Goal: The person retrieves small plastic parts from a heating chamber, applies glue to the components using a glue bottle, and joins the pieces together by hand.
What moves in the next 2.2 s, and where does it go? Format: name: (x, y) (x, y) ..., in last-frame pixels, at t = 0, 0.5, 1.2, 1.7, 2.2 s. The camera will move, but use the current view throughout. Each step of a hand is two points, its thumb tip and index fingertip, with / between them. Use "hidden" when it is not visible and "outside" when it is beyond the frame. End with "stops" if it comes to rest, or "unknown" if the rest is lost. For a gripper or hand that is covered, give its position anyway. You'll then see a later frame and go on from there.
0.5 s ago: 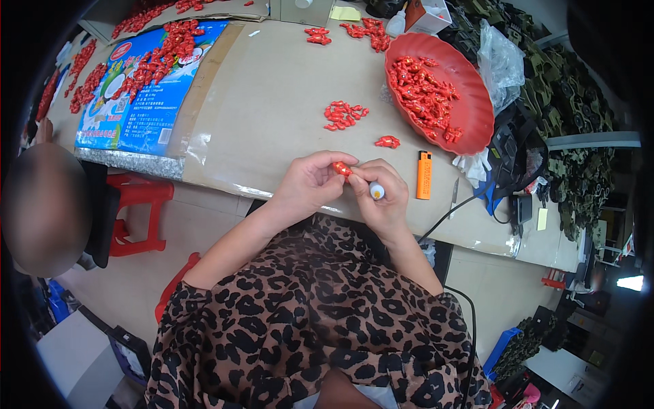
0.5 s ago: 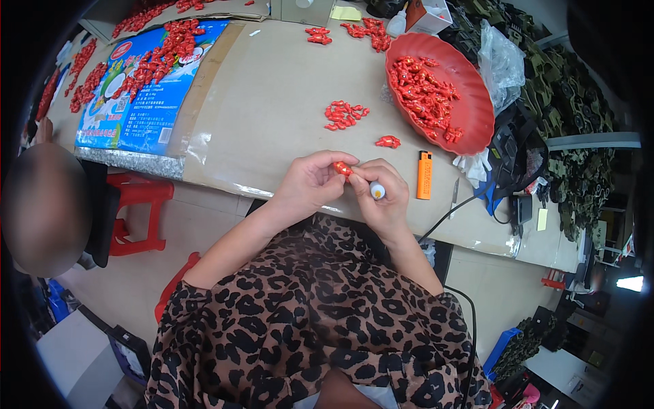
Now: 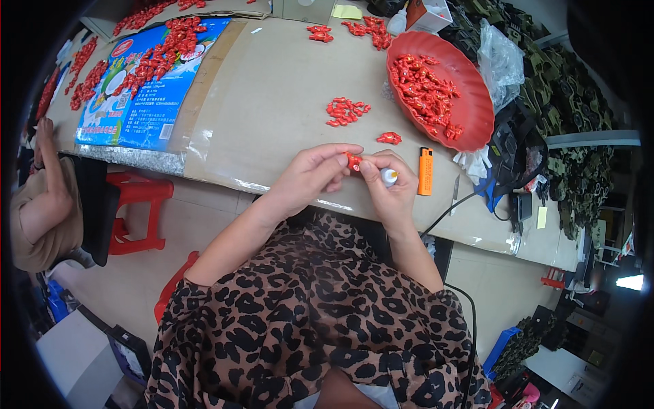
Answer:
left hand: (349, 165)/(363, 156) (343, 155)/(354, 157) (343, 156)/(352, 156) (347, 170)/(350, 159) (346, 177)/(352, 166)

